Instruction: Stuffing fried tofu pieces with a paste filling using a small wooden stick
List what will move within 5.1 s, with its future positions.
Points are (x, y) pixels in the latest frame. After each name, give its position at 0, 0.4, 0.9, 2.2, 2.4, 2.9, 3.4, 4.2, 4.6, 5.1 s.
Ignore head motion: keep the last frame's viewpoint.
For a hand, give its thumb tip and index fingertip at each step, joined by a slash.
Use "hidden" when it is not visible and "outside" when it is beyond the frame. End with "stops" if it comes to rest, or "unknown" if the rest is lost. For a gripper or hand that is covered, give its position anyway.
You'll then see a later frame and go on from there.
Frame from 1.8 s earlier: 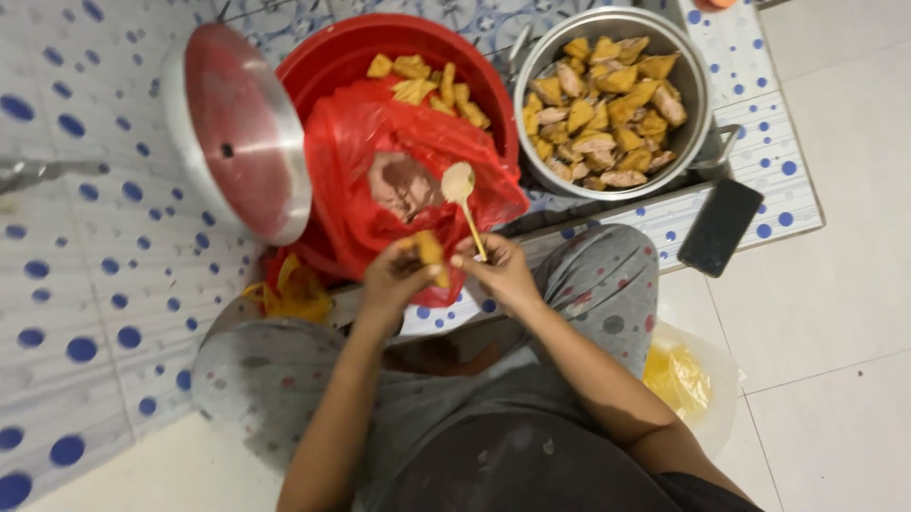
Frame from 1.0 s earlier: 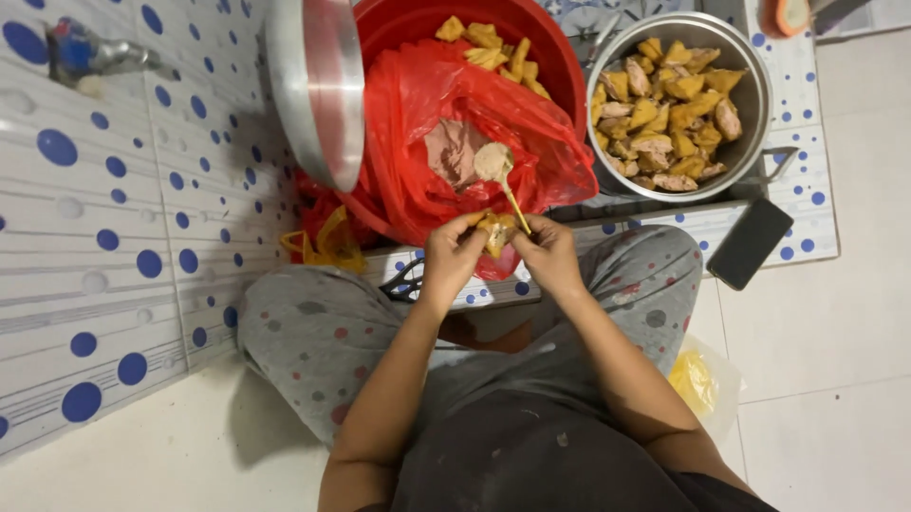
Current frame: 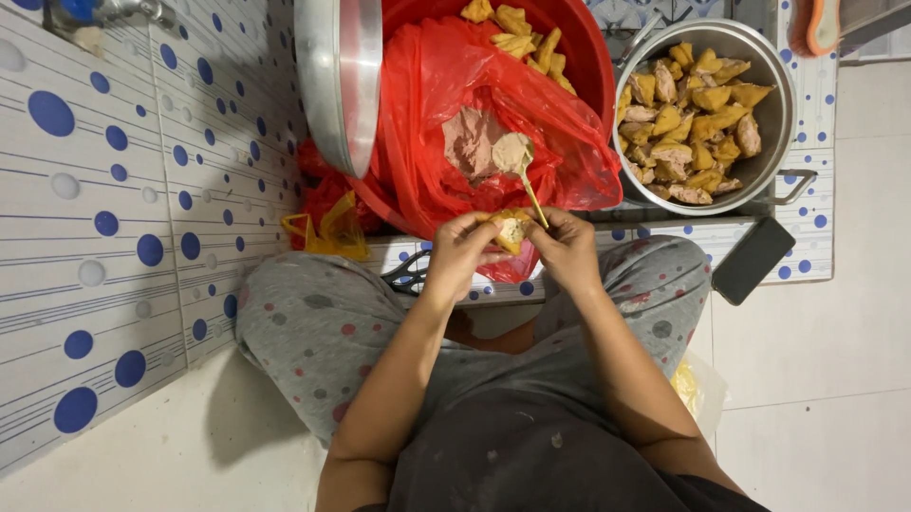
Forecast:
gold spoon: (524, 174) (514, 160) hidden (502, 164) (490, 193) (503, 221) (518, 236) (526, 236) (521, 249) hidden
fried tofu piece: (510, 229) (477, 202) (445, 191) (450, 190) (464, 202) (469, 211) (479, 222) (468, 204) (478, 225) (438, 195)
left hand: (503, 220)/(503, 212) (467, 207)/(468, 196) (437, 201)/(431, 184) (443, 190)/(442, 183) (454, 195)/(454, 192) (457, 207)/(461, 207) (460, 215)/(465, 217) (462, 206)/(451, 190) (471, 219)/(464, 208) (426, 196)/(420, 189)
right hand: (526, 224)/(524, 208) (533, 185)/(526, 174) (509, 147)/(509, 150) (540, 198)/(528, 187) (520, 229)/(507, 211) (542, 248)/(527, 234) (547, 265)/(533, 250) (564, 264)/(551, 252) (566, 272)/(547, 263) (514, 160)/(501, 150)

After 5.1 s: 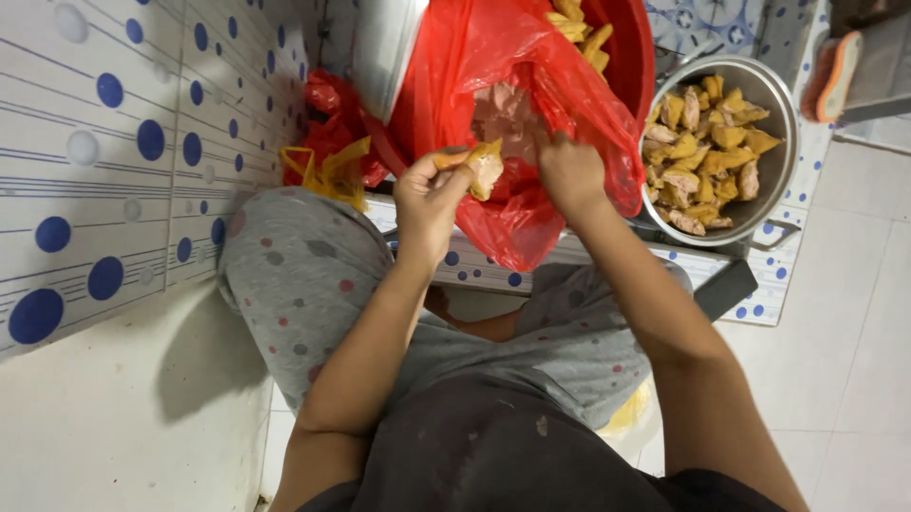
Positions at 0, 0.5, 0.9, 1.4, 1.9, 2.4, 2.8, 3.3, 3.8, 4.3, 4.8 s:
gold spoon: hidden hidden hidden (539, 153) (569, 185) (549, 202) (578, 208) (548, 235) (566, 186) (569, 184) (559, 192)
fried tofu piece: (484, 168) (485, 166) (481, 167) (481, 165) (492, 174) (499, 187) (507, 186) (495, 170) (504, 184) stops
left hand: (472, 166)/(466, 157) (474, 164)/(468, 150) (471, 166)/(465, 153) (471, 160)/(464, 150) (484, 165)/(478, 163) (493, 176)/(485, 178) (496, 178)/(492, 174) (487, 167)/(478, 167) (495, 176)/(488, 175) (501, 181)/(499, 178) (501, 174)/(495, 167)
right hand: (552, 152)/(540, 138) (543, 148)/(541, 141) (559, 159)/(557, 164) (574, 167)/(564, 161) (611, 219)/(599, 204) (584, 241)/(572, 221) (605, 249)/(595, 229) (586, 267)/(575, 251) (601, 225)/(591, 209) (621, 228)/(601, 209) (594, 228)/(582, 216)

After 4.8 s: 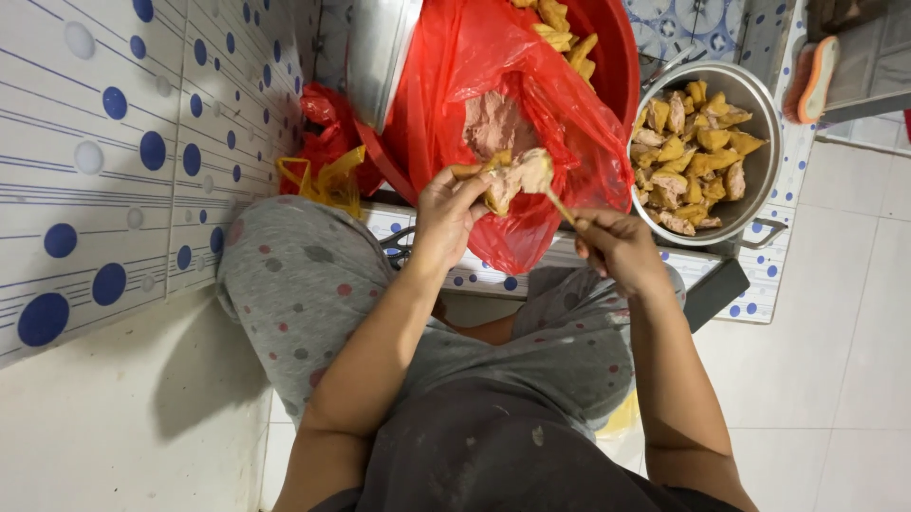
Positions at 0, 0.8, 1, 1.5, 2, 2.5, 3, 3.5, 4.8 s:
gold spoon: (548, 191) (532, 205) (536, 211) (544, 197) (566, 208) (574, 176) (564, 204) (548, 196) (556, 197)
fried tofu piece: (500, 183) (502, 188) (502, 192) (511, 191) (498, 183) (525, 222) (521, 214) (502, 143) (686, 126)
left hand: (491, 174)/(484, 168) (492, 181)/(486, 176) (496, 182)/(488, 178) (504, 180)/(497, 176) (487, 168)/(481, 168) (517, 207)/(519, 205) (516, 205)/(516, 200) (516, 112)/(524, 132) (655, 4)/(637, 9)
right hand: (583, 224)/(571, 213) (564, 239)/(554, 223) (567, 245)/(554, 228) (582, 236)/(568, 217) (614, 247)/(596, 225) (609, 219)/(591, 202) (595, 236)/(581, 218) (569, 231)/(562, 217) (575, 230)/(570, 205)

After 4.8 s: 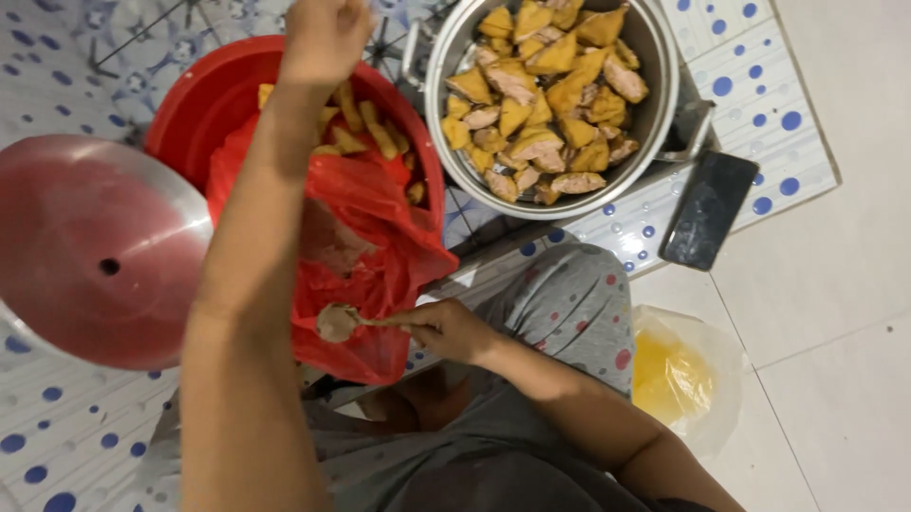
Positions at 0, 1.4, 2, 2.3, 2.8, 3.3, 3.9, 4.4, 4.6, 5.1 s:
gold spoon: (359, 323) (350, 297) (336, 317) (342, 320) (349, 329) (371, 352) (392, 348) (349, 386) (337, 401) (325, 406)
fried tofu piece: hidden (360, 337) (348, 360) (355, 362) (347, 359) (334, 357) (329, 354) (300, 354) (315, 359) (306, 352)
left hand: (355, 29)/(350, 44) (383, 353)/(349, 323) (330, 378)/(333, 352) (336, 380)/(336, 362) (332, 373)/(335, 354) (318, 373)/(322, 361) (305, 366)/(316, 358) (286, 368)/(282, 360) (309, 379)/(299, 367) (299, 368)/(289, 350)
right hand: (411, 328)/(379, 319) (362, 358)/(371, 334) (361, 366)/(366, 363) (368, 365)/(371, 361) (371, 368)/(364, 353) (411, 369)/(383, 361) (437, 372)/(409, 363) (389, 412)/(368, 400) (382, 422)/(359, 412) (373, 438)/(354, 419)

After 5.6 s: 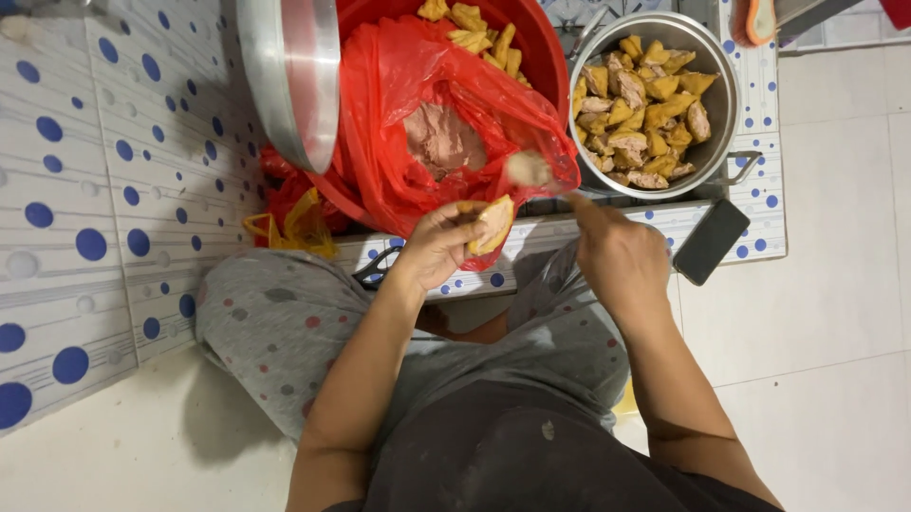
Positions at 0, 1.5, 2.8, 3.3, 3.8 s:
gold spoon: (547, 182) (443, 207) (465, 198) (528, 172) (528, 168)
fried tofu piece: (491, 225) (706, 76) stops
fried tofu piece: hidden (508, 60) (555, 46) (489, 181) (495, 193)
left hand: (484, 226)/(484, 204) (727, 115)/(733, 65) (553, 54)/(552, 40) (490, 198)/(491, 184) (506, 215)/(489, 185)
right hand: (590, 229)/(569, 205) (493, 238)/(485, 232) (489, 222)/(481, 214) (506, 203)/(505, 199) (507, 210)/(507, 204)

